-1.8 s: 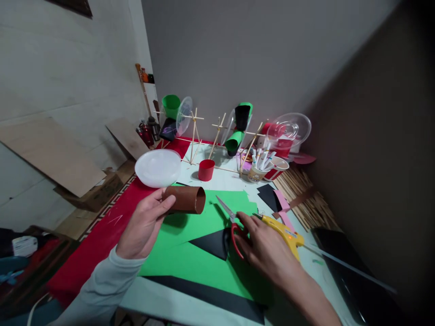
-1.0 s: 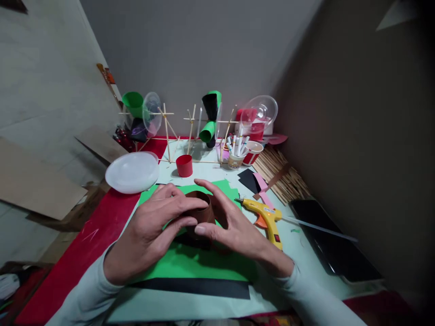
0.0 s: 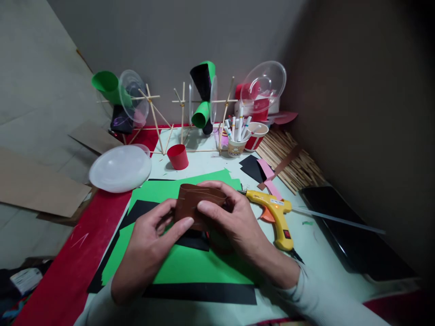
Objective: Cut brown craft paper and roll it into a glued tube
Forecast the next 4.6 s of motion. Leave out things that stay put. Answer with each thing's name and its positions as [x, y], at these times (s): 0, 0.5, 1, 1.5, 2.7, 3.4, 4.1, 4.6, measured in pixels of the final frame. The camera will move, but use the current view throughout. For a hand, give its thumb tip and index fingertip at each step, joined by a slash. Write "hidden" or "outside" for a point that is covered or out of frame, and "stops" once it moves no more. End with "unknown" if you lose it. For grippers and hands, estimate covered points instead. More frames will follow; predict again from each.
brown paper tube: [199, 206] [198, 209] [210, 201] [221, 194] [214, 210] [205, 219] [189, 222] [169, 220]
red-handled scissors: [217, 235] [217, 235] [217, 235] [217, 235] [217, 235] [217, 235] [217, 235] [211, 220]
left hand: [196, 215]/[193, 205] [198, 213]/[195, 208] [202, 219]/[203, 240] [160, 192]/[165, 199] [185, 228]/[202, 226] [155, 199]/[158, 209] [193, 213]/[188, 203] [170, 211]/[169, 199]
right hand: [196, 204]/[197, 188] [194, 204]/[198, 193] [213, 184]/[216, 187] [229, 175]/[227, 178] [217, 189]/[213, 192] [202, 199]/[206, 197] [208, 198]/[202, 193] [228, 229]/[218, 222]

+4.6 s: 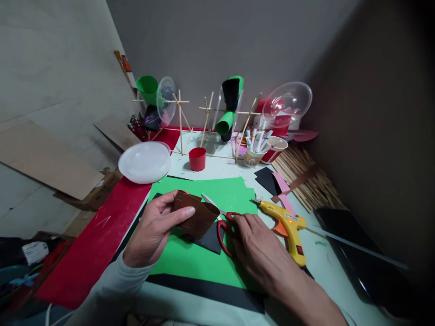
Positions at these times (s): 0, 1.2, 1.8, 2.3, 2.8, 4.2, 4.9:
brown paper tube: [195, 215] [204, 224] [194, 224] [200, 230] [202, 231] [202, 235] [204, 239]
red-handled scissors: [225, 224] [234, 212] [235, 234] [238, 241] stops
left hand: [198, 206]/[195, 196] [206, 211]/[206, 208] [197, 210]/[201, 202] [204, 218]/[207, 211] [206, 217]/[209, 213] [205, 221]/[208, 213] [209, 227]/[212, 218]
right hand: [241, 234]/[231, 227] [214, 220]/[226, 199] [221, 254]/[225, 228] [223, 253]/[225, 243] [227, 248]/[225, 242] [224, 245]/[230, 246] [233, 240]/[224, 245]

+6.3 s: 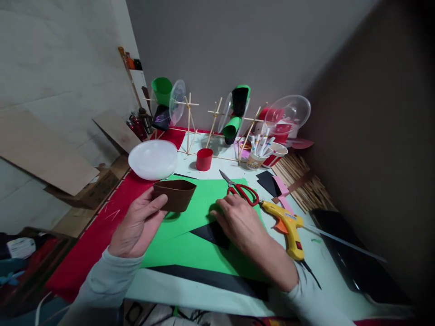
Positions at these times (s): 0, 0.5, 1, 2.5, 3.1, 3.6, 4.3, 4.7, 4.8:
brown paper tube: [175, 196] [167, 194] [180, 193] [226, 218] [221, 208] [225, 205] [228, 212] [230, 219] [229, 216]
left hand: [171, 191]/[170, 180] [146, 183]/[153, 180] [168, 192]/[167, 182] [215, 215]/[209, 206] [214, 219]/[220, 214] [221, 213]/[214, 207] [235, 221]/[235, 217] [228, 213]/[234, 216] [223, 207]/[229, 208]
right hand: [218, 208]/[221, 213] [220, 211]/[214, 215] [216, 214]/[210, 215] [229, 238]/[231, 242] [218, 226]/[224, 226] [229, 226]/[238, 179] [224, 230]/[222, 192] [221, 240]/[216, 200] [227, 236]/[219, 197]

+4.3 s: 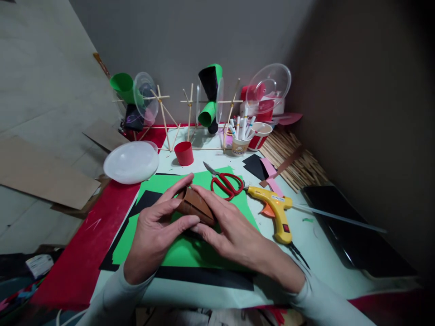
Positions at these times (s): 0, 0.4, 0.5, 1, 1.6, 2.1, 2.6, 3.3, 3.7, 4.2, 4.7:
brown paper tube: [196, 206] [195, 214] [192, 211] [192, 222] [196, 223] [196, 235] [198, 224] [188, 205] [189, 201] [184, 193] [177, 199]
left hand: [201, 215]/[200, 211] [190, 208]/[199, 210] [184, 202]/[192, 202] [177, 203]/[187, 203] [182, 206]/[188, 200] [181, 211]/[195, 208] [173, 204]/[175, 194] [174, 210]/[174, 221] [173, 208]/[172, 209] [170, 198]/[163, 199] [165, 201]/[160, 202]
right hand: [194, 226]/[192, 186] [185, 238]/[182, 195] [187, 233]/[183, 192] [213, 210]/[195, 196] [213, 209]/[195, 200] [218, 215]/[196, 209] [224, 217]/[199, 208] [211, 242]/[187, 228] [199, 230]/[206, 172] [205, 223]/[221, 167] [209, 213]/[201, 192]

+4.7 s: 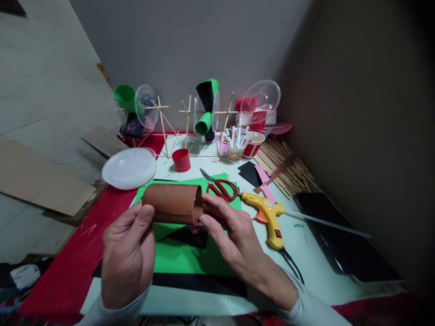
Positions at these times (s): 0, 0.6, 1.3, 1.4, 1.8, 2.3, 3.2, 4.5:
brown paper tube: [173, 204] [182, 204] [184, 209] [185, 209] [187, 212] [180, 212] [192, 196] [186, 211]
left hand: [161, 205]/[156, 207] [171, 211]/[170, 218] [176, 204]/[174, 207] [176, 205]/[174, 210] [178, 204]/[178, 209] [172, 205]/[172, 211] [174, 199]/[172, 189] [184, 205]/[185, 207]
right hand: [202, 217]/[195, 197] [209, 205]/[211, 194] [206, 202]/[214, 201] [207, 203]/[215, 203] [212, 208]/[214, 214] [216, 210]/[212, 214] [205, 211]/[201, 217] [195, 213]/[206, 235]

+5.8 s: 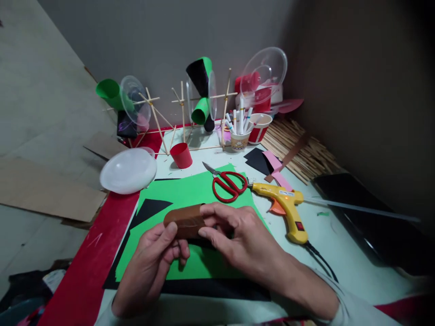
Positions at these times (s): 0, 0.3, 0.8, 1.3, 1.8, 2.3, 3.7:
brown paper tube: [186, 222] [179, 213] [188, 235] [185, 225] [178, 223] [189, 222] [182, 224]
left hand: [185, 220]/[189, 226] [166, 218]/[168, 222] [181, 229]/[169, 243] [180, 232]/[177, 232] [183, 239]/[162, 197] [191, 238]/[184, 203] [185, 236]/[184, 213]
right hand: [200, 229]/[191, 221] [203, 224]/[200, 209] [182, 287]/[185, 185] [161, 243]/[170, 189] [170, 225]/[185, 173] [194, 209]/[196, 191] [173, 251]/[162, 225]

